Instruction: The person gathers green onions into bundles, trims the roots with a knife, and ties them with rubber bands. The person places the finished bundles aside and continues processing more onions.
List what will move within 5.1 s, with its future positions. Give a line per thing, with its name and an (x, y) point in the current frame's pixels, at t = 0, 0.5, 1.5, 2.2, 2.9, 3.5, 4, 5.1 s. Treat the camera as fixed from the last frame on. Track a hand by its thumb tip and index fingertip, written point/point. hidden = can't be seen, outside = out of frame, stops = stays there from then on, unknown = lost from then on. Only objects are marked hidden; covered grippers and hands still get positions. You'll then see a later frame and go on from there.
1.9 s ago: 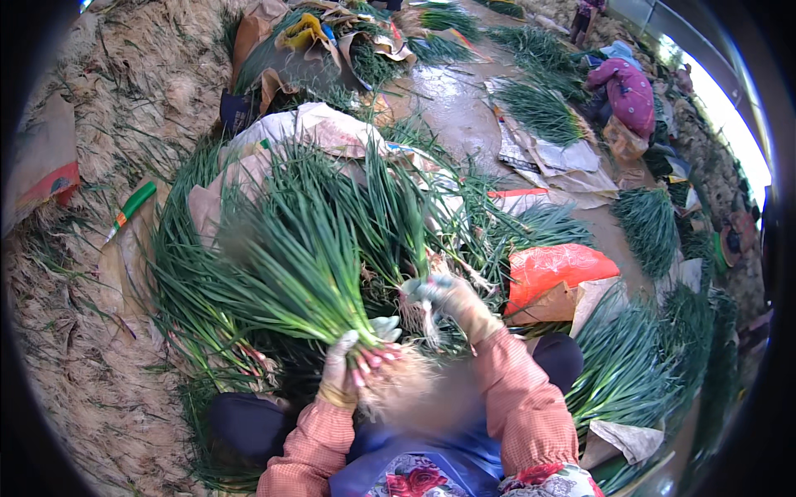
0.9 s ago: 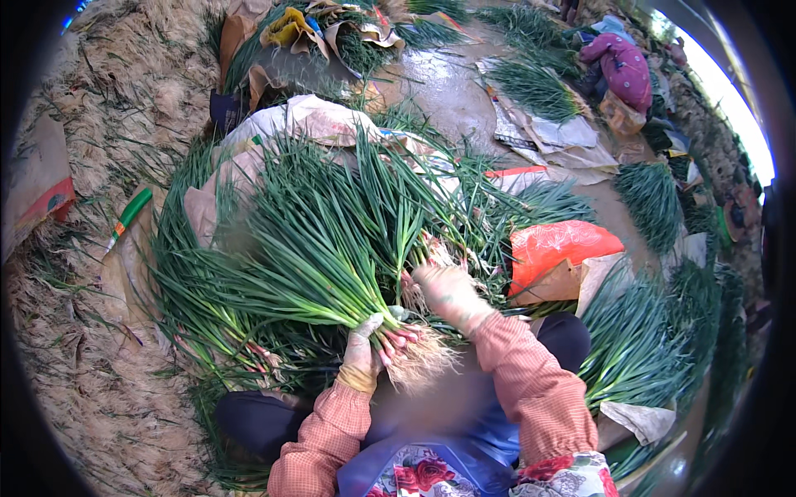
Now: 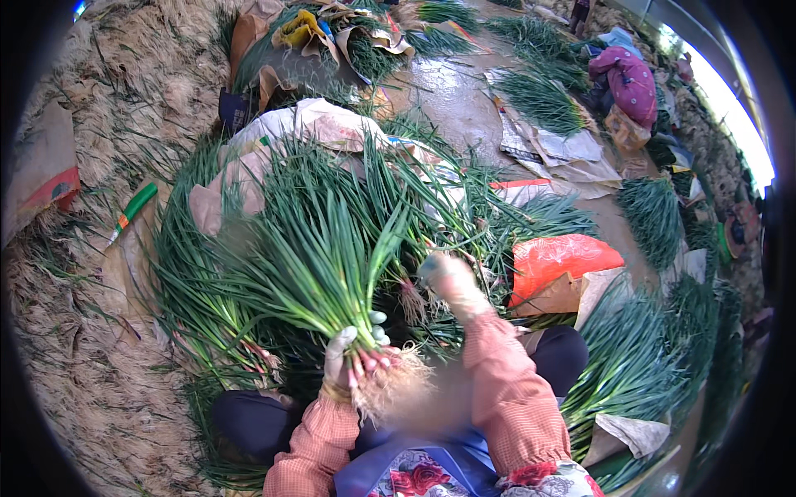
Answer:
bunch of green onions: (330, 286) (256, 284) (309, 295) (309, 298) (305, 297) (291, 280) (307, 291) (314, 288)
left hand: (348, 330)/(378, 318) (278, 326)/(304, 306) (350, 339)/(369, 338) (339, 343)/(362, 339) (325, 347)/(359, 333) (301, 330)/(335, 315) (324, 342)/(358, 332) (340, 337)/(369, 324)
right hand: (424, 268)/(431, 262) (444, 235)/(439, 238) (363, 297)/(367, 292) (382, 264)/(372, 271) (389, 297)/(398, 296) (400, 277)/(403, 274) (352, 300)/(349, 303) (410, 247)/(427, 239)

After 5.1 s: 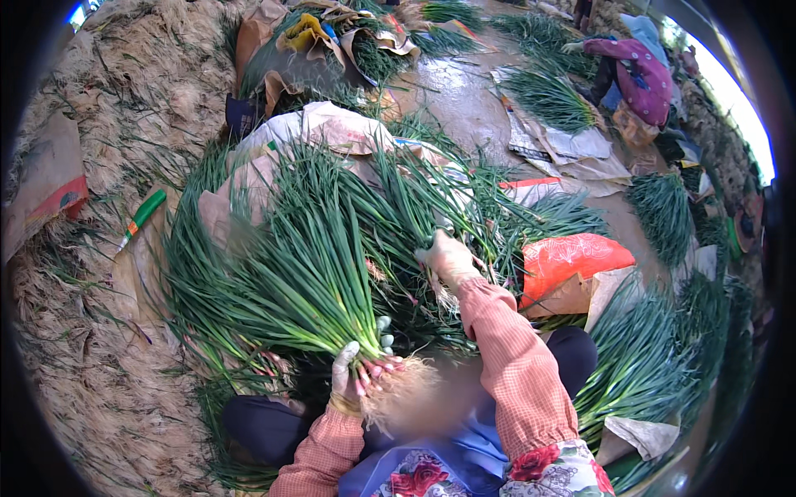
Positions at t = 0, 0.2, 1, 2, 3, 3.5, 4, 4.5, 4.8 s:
bunch of green onions: (323, 292) (322, 289) (328, 291) (312, 305) (329, 285) (338, 287) (334, 286) (323, 290) (286, 274)
left hand: (349, 341)/(379, 327) (360, 335)/(388, 325) (352, 336)/(380, 333) (318, 360)/(351, 337) (350, 335)/(389, 332) (358, 332)/(386, 330) (351, 336)/(383, 331) (338, 348)/(374, 330) (300, 333)/(334, 306)
right hand: (420, 249)/(436, 241) (405, 273)/(410, 266) (375, 299)/(374, 296) (376, 307)/(376, 317) (406, 311)/(398, 305) (388, 305)/(389, 308) (394, 302)/(387, 289) (406, 281)/(408, 273) (425, 244)/(438, 239)

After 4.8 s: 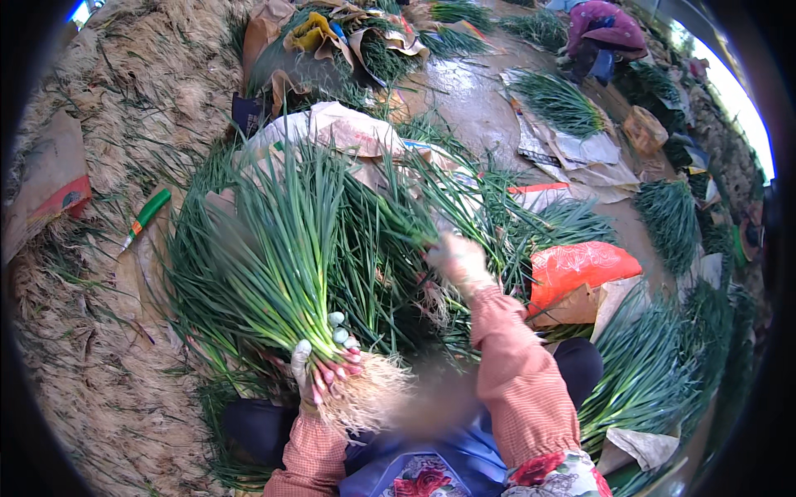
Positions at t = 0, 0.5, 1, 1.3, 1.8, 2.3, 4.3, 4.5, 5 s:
bunch of green onions: (286, 283) (322, 297) (322, 294) (318, 302) (324, 298) (319, 307) (318, 308) (319, 304) (327, 298)
left hand: (300, 343)/(335, 315) (346, 342)/(381, 354) (335, 342)/(366, 340) (325, 357)/(364, 352) (341, 345)/(373, 342) (324, 356)/(367, 355) (322, 362)/(355, 350) (322, 363)/(362, 350) (335, 352)/(368, 343)
right hand: (428, 251)/(441, 245) (401, 351)/(402, 348) (441, 273)/(434, 268) (375, 323)/(374, 312) (374, 311)/(374, 307) (428, 259)/(411, 255) (465, 301)/(470, 273) (381, 308)/(395, 308) (373, 340)/(388, 339)

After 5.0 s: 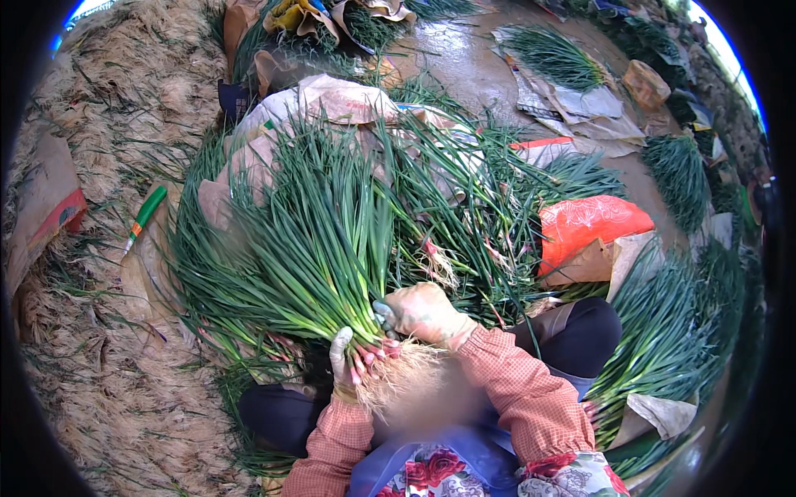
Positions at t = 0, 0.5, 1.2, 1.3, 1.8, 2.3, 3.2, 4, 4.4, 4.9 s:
bunch of green onions: (330, 271) (322, 274) (321, 272) (317, 275) (300, 260) (310, 270) (326, 277) (321, 274) (313, 281) (305, 284)
left hand: (342, 326)/(376, 314) (332, 337)/(371, 324) (340, 329)/(379, 319) (336, 332)/(375, 317) (314, 320)/(349, 294) (328, 321)/(370, 300) (341, 322)/(378, 315) (336, 326)/(369, 306) (327, 338)/(358, 319) (315, 335)/(354, 311)
right hand: (380, 311)/(397, 309) (379, 298)/(384, 308) (417, 276)/(413, 277) (456, 233)/(443, 230) (433, 223)/(431, 224) (410, 301)/(415, 292) (377, 279)/(378, 276) (431, 212)/(407, 225) (455, 203)/(467, 180) (393, 302)/(401, 309)

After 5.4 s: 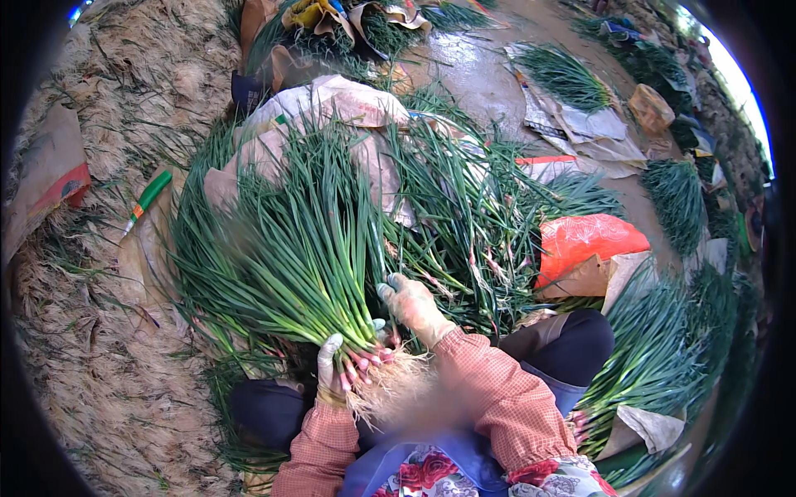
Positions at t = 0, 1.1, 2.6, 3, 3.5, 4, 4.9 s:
bunch of green onions: (321, 283) (316, 286) (275, 279) (325, 272) (330, 280) (331, 278) (309, 291)
left hand: (332, 330)/(372, 326) (323, 339)/(361, 336) (289, 331)/(328, 296) (344, 323)/(379, 311) (343, 334)/(383, 327) (341, 330)/(381, 322) (301, 352)/(339, 336)
right hand: (378, 287)/(385, 280) (442, 260)/(427, 280) (437, 255)/(438, 257) (415, 323)/(410, 310) (380, 290)/(383, 285) (391, 288)/(390, 279) (434, 243)/(431, 239)

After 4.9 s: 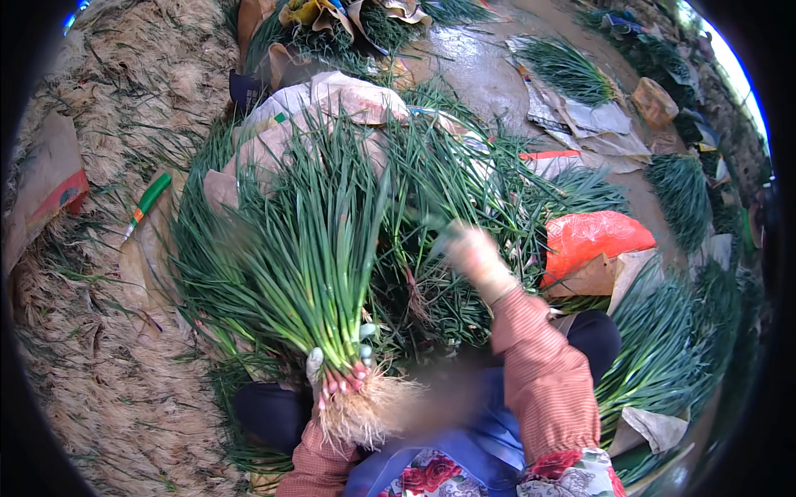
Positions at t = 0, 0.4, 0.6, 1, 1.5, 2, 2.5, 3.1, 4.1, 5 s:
bunch of green onions: (313, 292) (286, 275) (297, 278) (292, 282) (268, 281) (258, 296) (252, 308) (248, 306) (294, 271) (320, 273)
left hand: (305, 354)/(343, 337) (294, 327)/(336, 305) (302, 336)/(342, 318) (300, 340)/(338, 319) (269, 353)/(302, 323) (274, 345)/(301, 324) (260, 364)/(299, 332) (255, 367)/(286, 330) (308, 315)/(344, 293) (331, 322)/(373, 310)
right hand: (440, 243)/(437, 239) (422, 258)/(436, 242) (446, 239)/(446, 233) (407, 278)/(410, 271) (461, 206)/(470, 186) (410, 217)/(419, 192) (333, 270)/(325, 259) (333, 249)/(348, 233) (482, 259)/(474, 240) (406, 321)/(407, 320)

